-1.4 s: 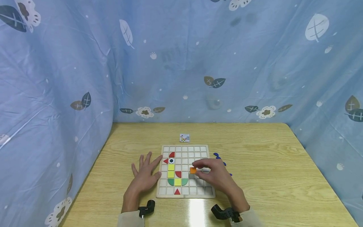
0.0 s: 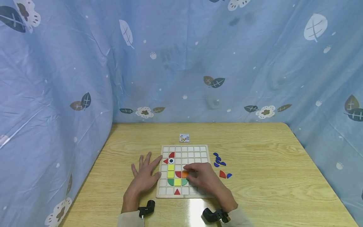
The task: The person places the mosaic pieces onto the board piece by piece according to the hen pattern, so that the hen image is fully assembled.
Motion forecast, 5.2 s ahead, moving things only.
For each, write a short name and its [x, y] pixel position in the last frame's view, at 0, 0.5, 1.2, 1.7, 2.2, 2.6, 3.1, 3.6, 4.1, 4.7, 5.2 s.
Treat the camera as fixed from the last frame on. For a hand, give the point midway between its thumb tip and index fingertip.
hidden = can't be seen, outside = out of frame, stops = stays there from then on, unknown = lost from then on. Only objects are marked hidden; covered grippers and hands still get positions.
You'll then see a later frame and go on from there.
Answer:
red quarter-circle mosaic piece: [223, 175] [224, 176] [224, 178] [225, 181] [223, 181] [219, 176] [207, 171] [196, 173] [192, 175] stops
right hand: [186, 174] [205, 172] [224, 178] [225, 182] [222, 182] [219, 177] [207, 172] [195, 174] [190, 176] [191, 174] [204, 175]

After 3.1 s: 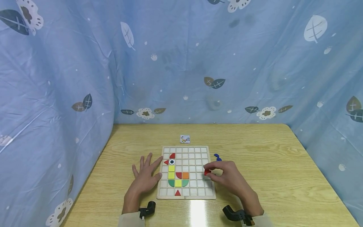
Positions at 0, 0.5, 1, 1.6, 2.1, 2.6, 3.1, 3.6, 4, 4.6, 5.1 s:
red quarter-circle mosaic piece: [207, 172] [196, 174] [192, 176] stops
blue semicircle mosaic piece: [215, 177] [215, 177] [215, 177] [215, 177] [215, 177] [215, 177] [214, 178] [215, 177] [207, 170] [192, 169] [191, 169]
right hand: [207, 173] [195, 175] [191, 177] [192, 175] [204, 176] [221, 179] [215, 179] [215, 178] [208, 170] [191, 170] [190, 170]

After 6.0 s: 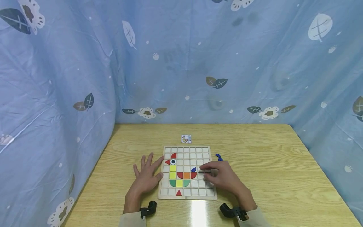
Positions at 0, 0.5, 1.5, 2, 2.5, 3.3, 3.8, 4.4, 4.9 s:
blue semicircle mosaic piece: [234, 183] [234, 183] [235, 183] [234, 185] [226, 175] [205, 166] [203, 164] [199, 163] [199, 163]
right hand: [204, 174] [230, 182] [233, 186] [234, 187] [227, 176] [202, 163] [203, 166] [197, 164] [197, 164]

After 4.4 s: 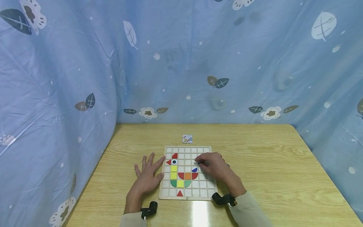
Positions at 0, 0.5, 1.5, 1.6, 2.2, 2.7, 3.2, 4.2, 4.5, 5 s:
blue semicircle mosaic piece: [227, 166] [227, 166] [227, 166] [227, 166] [227, 166] [228, 173] [228, 174] [226, 180] [223, 178] [222, 176]
right hand: [198, 164] [198, 164] [248, 174] [247, 174] [230, 166] [229, 174] [231, 178] [227, 185] [223, 180] [222, 178]

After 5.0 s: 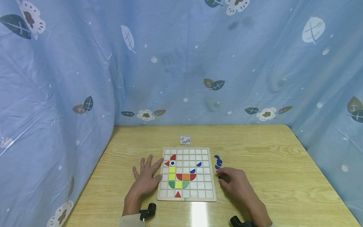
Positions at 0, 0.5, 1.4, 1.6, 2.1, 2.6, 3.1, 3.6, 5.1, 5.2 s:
blue semicircle mosaic piece: [220, 176] [217, 171] [199, 171] stops
blue semicircle mosaic piece: [219, 164] [219, 164] [219, 164] [219, 164] [219, 164] [219, 164] [219, 164] [218, 163] [228, 173] [224, 172]
right hand: [219, 178] [215, 172] [197, 172] [198, 173] [205, 172] [233, 174] [231, 171] [222, 165] [228, 175] [225, 174]

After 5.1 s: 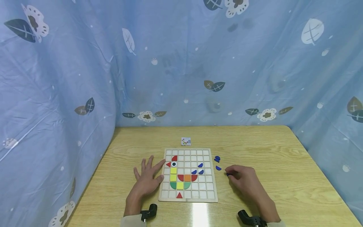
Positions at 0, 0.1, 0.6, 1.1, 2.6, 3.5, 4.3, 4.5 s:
blue semicircle mosaic piece: [229, 174] [225, 173] [205, 177] [201, 179] stops
blue semicircle mosaic piece: [218, 168] [218, 168] [218, 168] [218, 168] [218, 168] [218, 168] [216, 166] [212, 165]
right hand: [228, 176] [226, 175] [206, 178] [201, 181] [236, 177] [221, 168] [216, 167] [212, 166]

